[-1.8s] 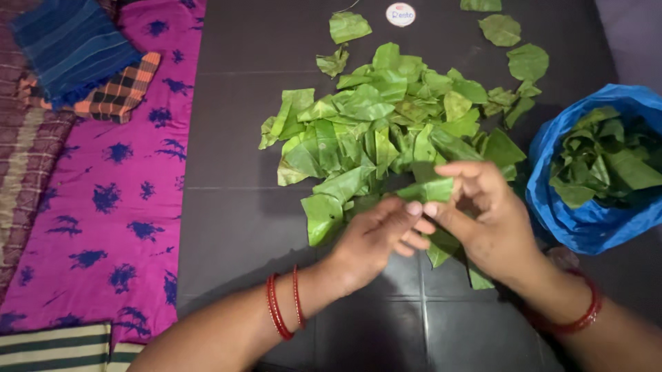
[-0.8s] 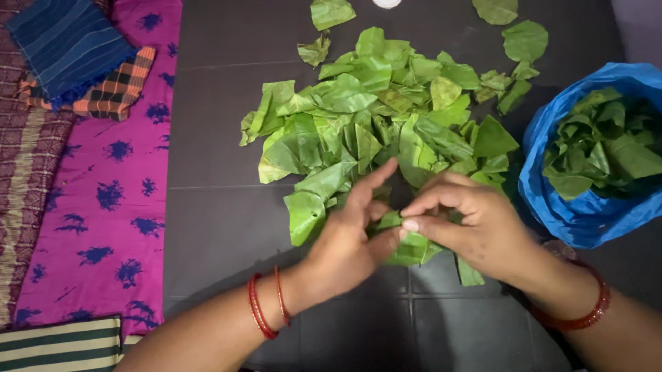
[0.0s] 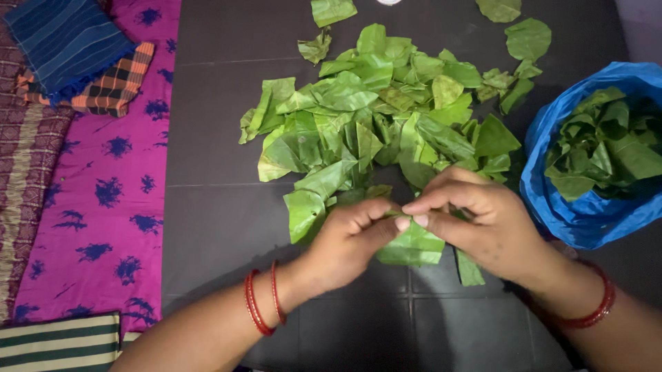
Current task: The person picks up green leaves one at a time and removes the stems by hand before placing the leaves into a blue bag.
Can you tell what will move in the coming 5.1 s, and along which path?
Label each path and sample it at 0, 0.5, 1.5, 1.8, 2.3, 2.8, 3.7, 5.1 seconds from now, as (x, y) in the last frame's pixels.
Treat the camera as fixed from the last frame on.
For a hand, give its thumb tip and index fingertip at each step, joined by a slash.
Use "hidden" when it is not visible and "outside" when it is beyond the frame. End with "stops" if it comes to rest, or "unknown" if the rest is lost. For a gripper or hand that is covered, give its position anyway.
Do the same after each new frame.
green leaf piece: (412, 240) (411, 240) (402, 240) (401, 242) (403, 240) (392, 234) (390, 235) (394, 225)
left hand: (403, 225)/(405, 231) (398, 219)/(406, 220) (403, 221)/(398, 235) (401, 222)/(386, 242) (405, 227)/(396, 235) (390, 214)/(396, 218) (399, 215)/(400, 222) (395, 210)/(399, 222)
right hand: (425, 223)/(410, 210) (434, 218)/(411, 208) (420, 230)/(417, 213) (421, 235)/(413, 223) (420, 228)/(417, 218) (420, 231)/(404, 211) (411, 225)/(416, 211) (411, 220)/(405, 211)

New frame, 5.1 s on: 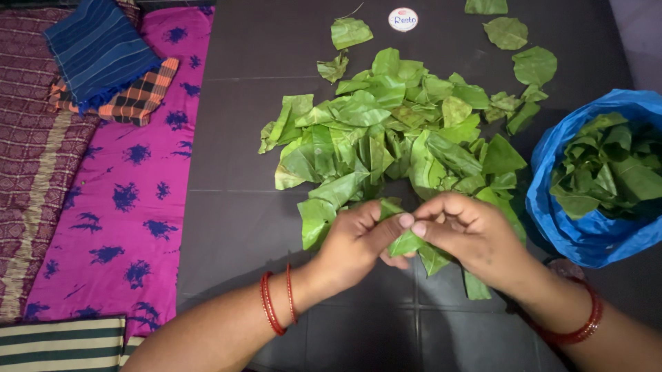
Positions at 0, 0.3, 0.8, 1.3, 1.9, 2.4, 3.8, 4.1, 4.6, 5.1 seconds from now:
green leaf piece: (403, 234) (402, 233) (404, 230) (405, 228) (401, 213) (394, 211) hidden hidden hidden hidden
light green oval leaf: (424, 170) (424, 170) (424, 170) (424, 170) (424, 170) (424, 170) (424, 170) (424, 170) (428, 177) (427, 188)
left hand: (405, 219)/(408, 231) (408, 222)/(408, 232) (402, 221)/(404, 225) (404, 219)/(404, 233) (398, 213)/(407, 219) (397, 212)/(406, 211) (401, 222)/(403, 206) (402, 229)/(406, 212) (404, 229)/(405, 212) (378, 197)/(403, 223)
right hand: (420, 230)/(415, 221) (421, 231)/(426, 219) (419, 228)/(416, 213) (417, 234)/(419, 220) (419, 224)/(419, 210) (421, 235)/(415, 215) (605, 159)/(603, 147) (544, 155)/(559, 155) (422, 198)/(430, 166) (455, 210)/(449, 200)

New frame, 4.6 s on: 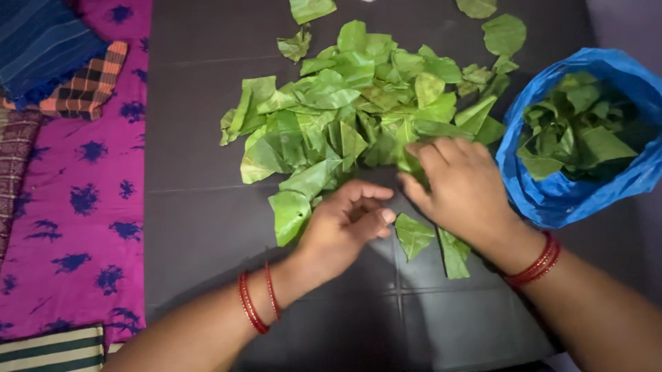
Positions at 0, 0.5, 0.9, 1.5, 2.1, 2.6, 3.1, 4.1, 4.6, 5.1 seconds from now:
light green oval leaf: (411, 160) (410, 172) (396, 185) (397, 244) (389, 242) (385, 251) (385, 241) stops
left hand: (388, 215)/(388, 198) (359, 184)/(387, 209) (388, 211)/(396, 212) (397, 229)/(397, 227) (394, 220)/(390, 225) (392, 216)/(387, 230) (394, 219)/(390, 228) (393, 217)/(397, 224) stops
right hand: (405, 182)/(412, 149) (439, 194)/(432, 184) (439, 194)/(426, 162) (414, 212)/(409, 201) (408, 217)/(406, 205) (405, 231)/(403, 217) (406, 220)/(408, 216) (404, 228)/(410, 217) (409, 222)/(407, 217) (405, 232)/(407, 219)

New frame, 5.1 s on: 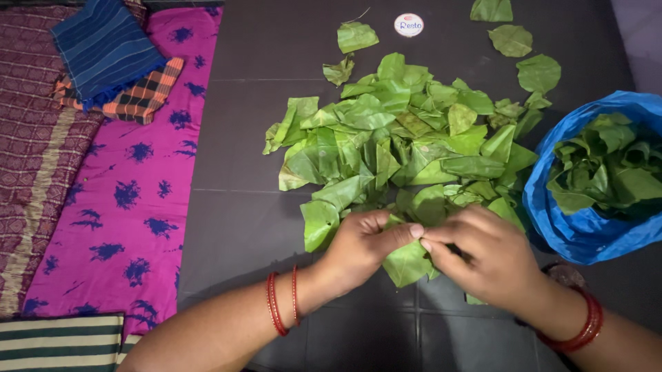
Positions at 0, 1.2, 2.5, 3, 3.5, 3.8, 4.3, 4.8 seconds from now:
light green oval leaf: (407, 256) (411, 249) (409, 242) (413, 239) (412, 236) (410, 231) (405, 223) (405, 226)

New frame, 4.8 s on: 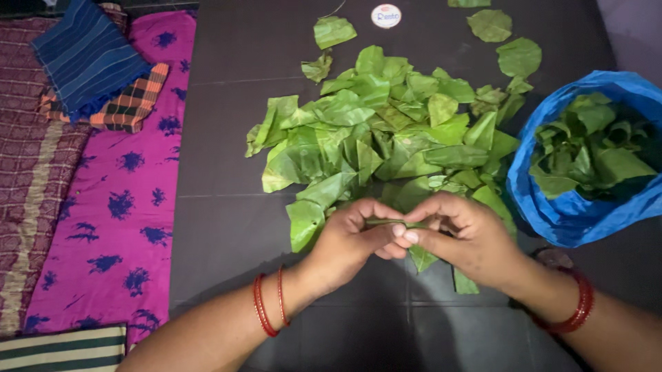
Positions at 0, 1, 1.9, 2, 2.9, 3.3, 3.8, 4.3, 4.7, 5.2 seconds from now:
dark green crinkled leaf: hidden (457, 194) (443, 193) (441, 192) (409, 235) (403, 241) (397, 238) (404, 250) (398, 244) (405, 260)
left hand: (398, 226)/(401, 222) (390, 220)/(394, 218) (393, 224)/(398, 224) (394, 225)/(397, 225) (396, 247)/(399, 243) (384, 247)/(387, 239) (399, 245)/(389, 222) (400, 242)/(401, 231) (400, 240)/(400, 229) (405, 239)/(404, 247)
right hand: (413, 236)/(409, 224) (654, 139)/(657, 134) (450, 179)/(454, 160) (450, 174)/(458, 167) (409, 249)/(404, 214) (419, 236)/(406, 213) (419, 241)/(402, 217) (413, 238)/(412, 224) (411, 235)/(420, 216) (415, 235)/(424, 224)

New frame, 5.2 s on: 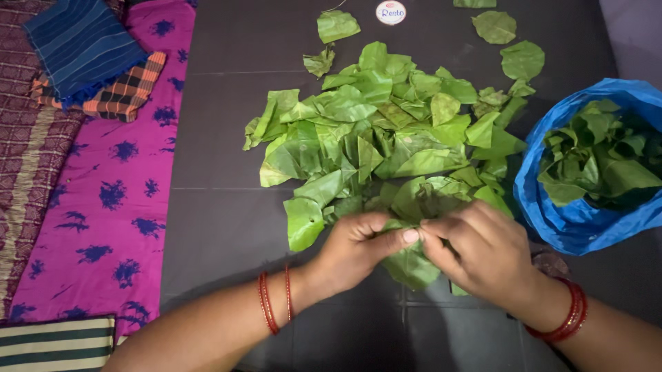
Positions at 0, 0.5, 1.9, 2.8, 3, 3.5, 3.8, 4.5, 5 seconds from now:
dark green crinkled leaf: (410, 258) (400, 254) (402, 256) (402, 252) (401, 249) (398, 244) (399, 241) (400, 241) (398, 232)
left hand: (410, 238)/(409, 245) (406, 239)/(409, 238) (401, 233)/(399, 234) (399, 234)/(398, 237) (400, 236)/(400, 235) (405, 235)/(413, 240) (399, 227)/(410, 233) (402, 233)/(413, 233) (396, 230)/(401, 230)
right hand: (421, 233)/(432, 223) (423, 247)/(419, 226) (422, 239)/(416, 225) (420, 236)/(416, 229) (421, 240)/(414, 233) (419, 242)/(423, 232) (418, 249)/(415, 230) (420, 243)/(419, 228) (417, 240)/(412, 224)

